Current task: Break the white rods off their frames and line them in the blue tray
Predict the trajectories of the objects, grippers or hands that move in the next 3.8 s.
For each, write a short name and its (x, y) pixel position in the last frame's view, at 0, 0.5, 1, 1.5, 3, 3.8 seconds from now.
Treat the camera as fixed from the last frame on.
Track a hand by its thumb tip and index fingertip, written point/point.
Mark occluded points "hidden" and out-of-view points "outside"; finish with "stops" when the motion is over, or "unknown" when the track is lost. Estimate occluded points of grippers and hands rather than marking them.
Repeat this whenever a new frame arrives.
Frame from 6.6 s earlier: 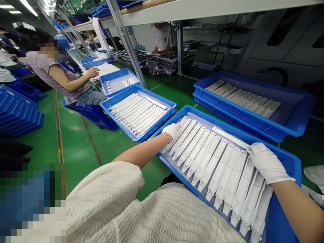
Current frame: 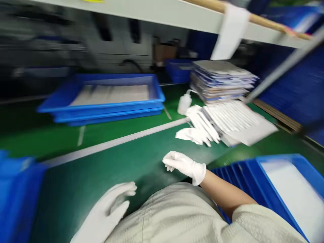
blue tray of white rods: (293, 196) (293, 196) outside (311, 190) outside outside
left hand: (124, 202)/(130, 191) (206, 174)/(205, 170) (220, 179)/(220, 178) (214, 169)/(214, 171) (222, 174)/(217, 173) (253, 194)/(242, 182)
right hand: (164, 161)/(166, 163) (301, 223)/(290, 223) (283, 209)/(284, 217) (310, 216)/outside (303, 231)/(318, 242) (262, 156)/(261, 161)

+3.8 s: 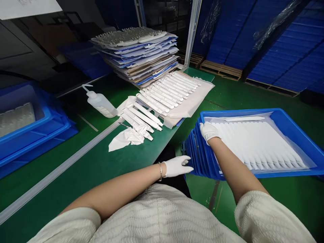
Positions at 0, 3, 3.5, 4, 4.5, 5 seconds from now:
blue tray of white rods: (258, 143) outside outside hidden hidden hidden
pair of white rods: hidden (79, 185) (79, 185) (107, 165) (18, 204) outside

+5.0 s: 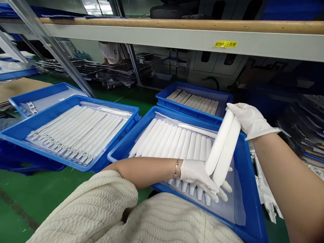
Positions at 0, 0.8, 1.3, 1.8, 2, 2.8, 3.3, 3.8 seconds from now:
pair of white rods: (223, 148) (223, 159) (223, 139) (218, 139) (221, 138) (225, 134) (226, 137) (220, 125)
left hand: (223, 197)/(235, 173) (207, 204)/(233, 189) (198, 190)/(227, 171) (197, 184)/(221, 172) (203, 182)/(217, 173) (215, 170)/(216, 161) (212, 177)/(218, 165) (204, 158)/(203, 151)

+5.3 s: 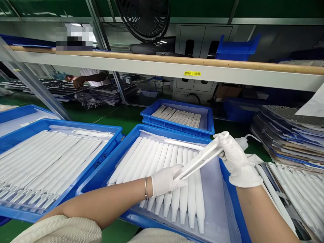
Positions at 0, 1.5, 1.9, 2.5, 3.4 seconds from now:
pair of white rods: (201, 159) hidden hidden (224, 184) (219, 196)

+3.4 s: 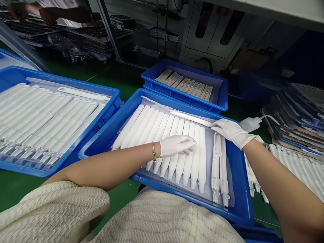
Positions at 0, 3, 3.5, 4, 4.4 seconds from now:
pair of white rods: (199, 157) (198, 114) (207, 131) (210, 136) (212, 138)
left hand: (199, 143)/(195, 146) (199, 158)/(200, 151) (191, 180)/(198, 171) (188, 171)/(194, 170) (191, 174)/(196, 171)
right hand: (211, 128)/(210, 127) (188, 138)/(189, 126) unknown

